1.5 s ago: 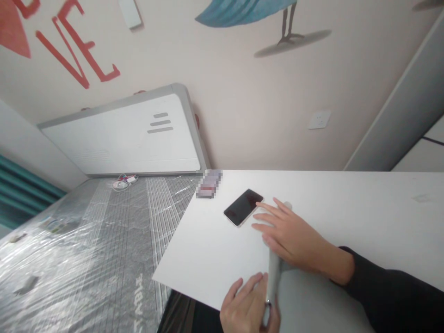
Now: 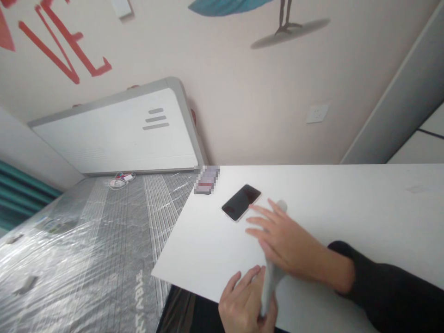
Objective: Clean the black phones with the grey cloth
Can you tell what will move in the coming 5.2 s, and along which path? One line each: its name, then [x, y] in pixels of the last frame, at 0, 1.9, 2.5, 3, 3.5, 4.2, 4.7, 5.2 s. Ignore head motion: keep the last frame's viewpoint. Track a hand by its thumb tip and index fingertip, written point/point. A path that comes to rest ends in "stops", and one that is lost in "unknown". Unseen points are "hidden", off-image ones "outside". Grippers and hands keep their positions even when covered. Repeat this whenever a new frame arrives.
black smartphone with curved screen: [269, 268] [261, 261] [244, 222] [269, 225] [267, 229] [250, 238] [250, 253] [258, 259]
grey cloth: [276, 248] [258, 290] [283, 214] [280, 217] stops
left hand: [260, 288]/[268, 281] [247, 284]/[246, 304] [239, 252]/[240, 241] [273, 256]/[272, 243] [252, 251]/[274, 247] [236, 237]/[262, 231] [231, 239]/[254, 233] [234, 240]/[267, 240]
right hand: [256, 243]/[244, 240] [252, 279]/[234, 255] [276, 208]/[260, 189] [279, 200]/[254, 203] [277, 196]/[250, 205] [263, 275]/[244, 206] unknown

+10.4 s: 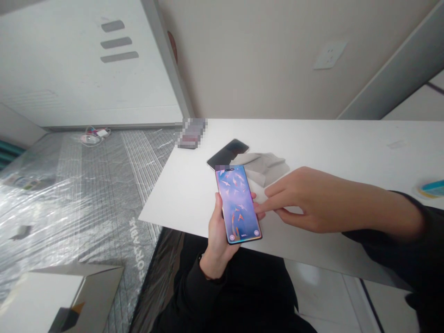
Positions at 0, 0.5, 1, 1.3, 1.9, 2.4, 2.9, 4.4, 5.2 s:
grey cloth: [262, 167] [262, 167] [262, 167] [262, 167] [262, 167] [262, 167] [262, 167] [263, 168] [278, 155]
right hand: [273, 209]/[258, 224] [273, 210]/[256, 224] [273, 209]/[256, 221] [273, 211]/[258, 223] [273, 215]/[256, 227] [273, 223]/[257, 237] unknown

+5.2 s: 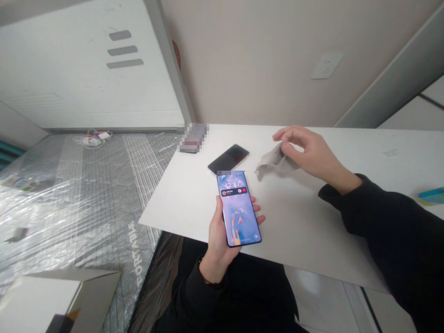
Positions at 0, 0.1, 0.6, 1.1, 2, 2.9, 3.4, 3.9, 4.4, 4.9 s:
grey cloth: [279, 162] [279, 161] [283, 161] [280, 177] [285, 188] stops
right hand: [279, 146]/[283, 149] [280, 145]/[286, 149] [275, 152]/[281, 152] [268, 174]/[259, 177] [271, 183]/[252, 190] [273, 184]/[255, 194] stops

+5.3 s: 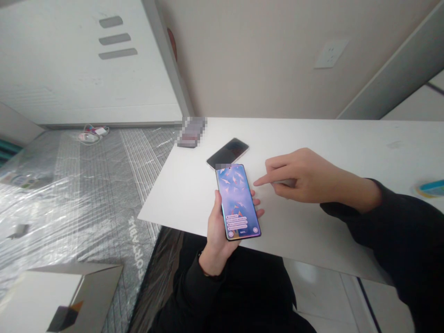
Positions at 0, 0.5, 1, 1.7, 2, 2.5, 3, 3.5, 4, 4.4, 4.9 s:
grey cloth: [285, 183] [280, 177] [279, 179] [279, 180] [279, 180] [279, 181] [279, 193] [281, 217] [282, 221] [281, 220] [281, 226]
right hand: [273, 180]/[255, 189] [273, 182]/[265, 178] [275, 181]/[271, 183] [275, 181]/[273, 183] [275, 182]/[272, 184] [274, 183]/[273, 185] [275, 196]/[268, 198] [271, 218]/[253, 229] [271, 221]/[255, 233] [269, 221]/[253, 231] [271, 226]/[255, 238]

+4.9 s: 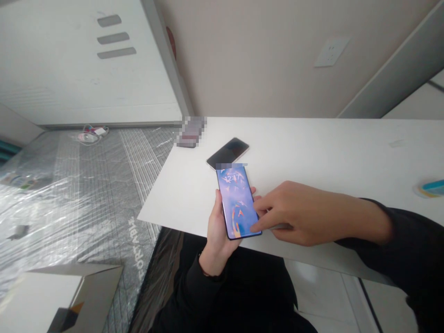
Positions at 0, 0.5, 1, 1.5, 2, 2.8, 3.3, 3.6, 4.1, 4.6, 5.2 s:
black smartphone with curved screen: [239, 201] [239, 201] [238, 203] [238, 201] [239, 202] [238, 202] [238, 202] [238, 202] [238, 203] [243, 203] [231, 206]
grey cloth: [282, 227] [283, 180] [283, 190] [276, 223] [279, 226] [282, 232] [283, 230] [280, 208] [277, 192] [242, 173] [241, 182]
left hand: [219, 190]/[248, 186] [220, 190]/[244, 183] [219, 191]/[244, 185] [219, 191]/[245, 186] [220, 190]/[246, 184] [219, 190]/[245, 185] [220, 190]/[246, 186] [220, 190]/[244, 183] [218, 191]/[241, 183] [224, 189]/[242, 186] [217, 191]/[235, 191]
right hand: [271, 227]/[256, 239] [272, 182]/[253, 180] [274, 192]/[254, 195] [263, 224]/[247, 228] [263, 245]/[245, 247] [275, 231]/[261, 245] [274, 228]/[256, 240] [268, 208]/[250, 215] [269, 191]/[258, 189] [239, 213]/[223, 189] [245, 248]/[220, 205]

